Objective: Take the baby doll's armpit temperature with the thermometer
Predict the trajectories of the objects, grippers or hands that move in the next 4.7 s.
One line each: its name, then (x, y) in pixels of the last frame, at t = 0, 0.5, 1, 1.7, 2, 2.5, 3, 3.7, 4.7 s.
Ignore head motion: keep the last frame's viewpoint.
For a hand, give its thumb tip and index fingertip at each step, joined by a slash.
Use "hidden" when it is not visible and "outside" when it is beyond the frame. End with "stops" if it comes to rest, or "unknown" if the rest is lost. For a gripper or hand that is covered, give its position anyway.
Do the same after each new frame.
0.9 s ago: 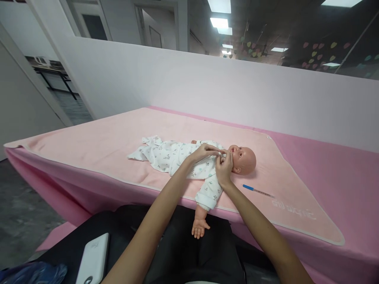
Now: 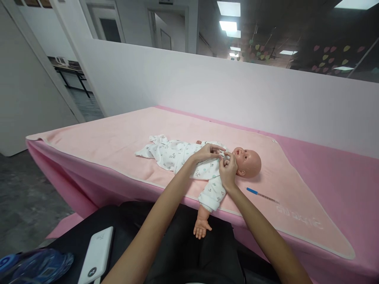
left hand: (223, 157)/(226, 151) (219, 156)/(223, 154) (217, 156)/(220, 158) (218, 156)/(222, 154) (218, 156)/(223, 154) (219, 155)/(222, 151) (206, 159)/(210, 154) (205, 157)/(209, 154) (204, 157)/(207, 156)
right hand: (223, 157)/(223, 154) (222, 159)/(221, 157) (224, 160)/(221, 159) (222, 157)/(220, 155) (221, 158)/(221, 155) (220, 158)/(219, 154) (225, 157)/(222, 151) (211, 159)/(210, 158) (211, 159)/(208, 153)

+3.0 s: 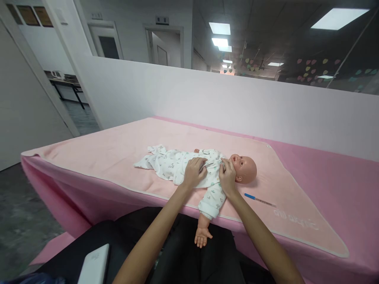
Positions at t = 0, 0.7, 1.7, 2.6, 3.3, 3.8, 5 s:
left hand: (205, 167)/(208, 162) (204, 165)/(207, 162) (203, 165)/(206, 164) (204, 163)/(207, 162) (204, 164)/(208, 163) (206, 165)/(206, 165) (188, 164)/(194, 162)
right hand: (222, 165)/(219, 159) (209, 167)/(208, 166) (209, 167)/(206, 162) (209, 164)/(206, 164) (211, 163)/(207, 163) (211, 163)/(208, 163) (197, 167)/(196, 166)

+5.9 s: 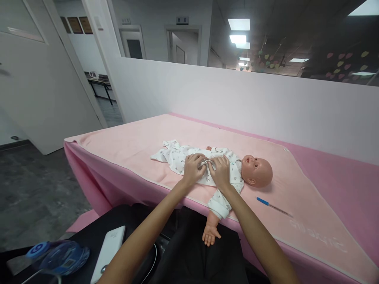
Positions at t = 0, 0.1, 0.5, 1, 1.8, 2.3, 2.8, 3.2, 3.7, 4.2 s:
left hand: (204, 164)/(208, 161) (203, 164)/(208, 160) (203, 164)/(206, 162) (204, 165)/(205, 164) (203, 164)/(207, 163) (203, 164)/(205, 165) (192, 158)/(190, 164) (206, 161)/(207, 161) (209, 164)/(210, 164) (210, 167)/(212, 165)
right hand: (209, 162)/(209, 163) (209, 161)/(208, 162) (210, 161)/(208, 163) (210, 162)/(209, 162) (210, 163)/(208, 162) (212, 162)/(209, 163) (214, 161)/(213, 163) (216, 160)/(214, 164) (220, 159)/(218, 160) (218, 162)/(217, 160)

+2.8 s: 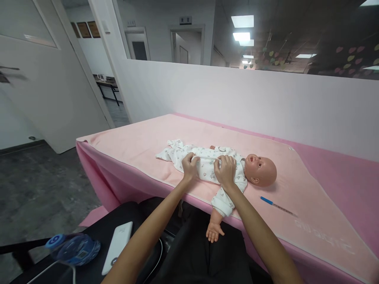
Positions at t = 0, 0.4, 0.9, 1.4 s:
left hand: (196, 157)/(194, 162) (210, 160)/(211, 160) (212, 163)/(214, 162) (214, 165)/(216, 164)

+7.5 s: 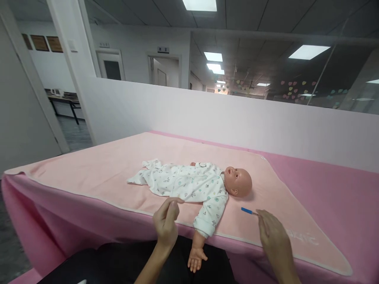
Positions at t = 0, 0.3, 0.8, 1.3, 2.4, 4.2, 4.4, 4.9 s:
thermometer with blue cap: (256, 213) (253, 213) (241, 205) hidden (249, 175) (242, 211) stops
left hand: (174, 201)/(182, 204) (214, 178)/(221, 174) (218, 178)/(220, 179) (217, 179)/(220, 178) (217, 181)/(220, 178) (217, 180)/(220, 180) (215, 178)/(218, 176) (213, 176)/(214, 174)
right hand: (259, 220)/(254, 210) (267, 218)/(265, 223) (242, 193)/(244, 203) unknown

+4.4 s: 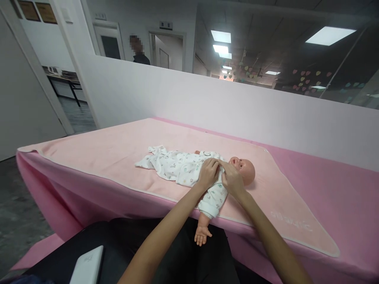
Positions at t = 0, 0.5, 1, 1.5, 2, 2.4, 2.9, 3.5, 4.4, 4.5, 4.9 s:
left hand: (219, 167)/(222, 166) (217, 165)/(218, 164) (217, 165)/(217, 165) (217, 166)/(218, 165) (219, 167)/(219, 165) (218, 166)/(219, 166) (217, 166)/(219, 166) (218, 167)/(219, 167) (208, 166)/(210, 167) stops
right hand: (226, 175)/(217, 162) (220, 168)/(218, 159) (220, 166)/(220, 159) (221, 166)/(221, 160) (223, 167)/(222, 161) (222, 168)/(224, 160) (223, 168)/(220, 163) (223, 167)/(222, 163) (223, 171)/(218, 164) (221, 170)/(216, 164) (213, 168)/(210, 165)

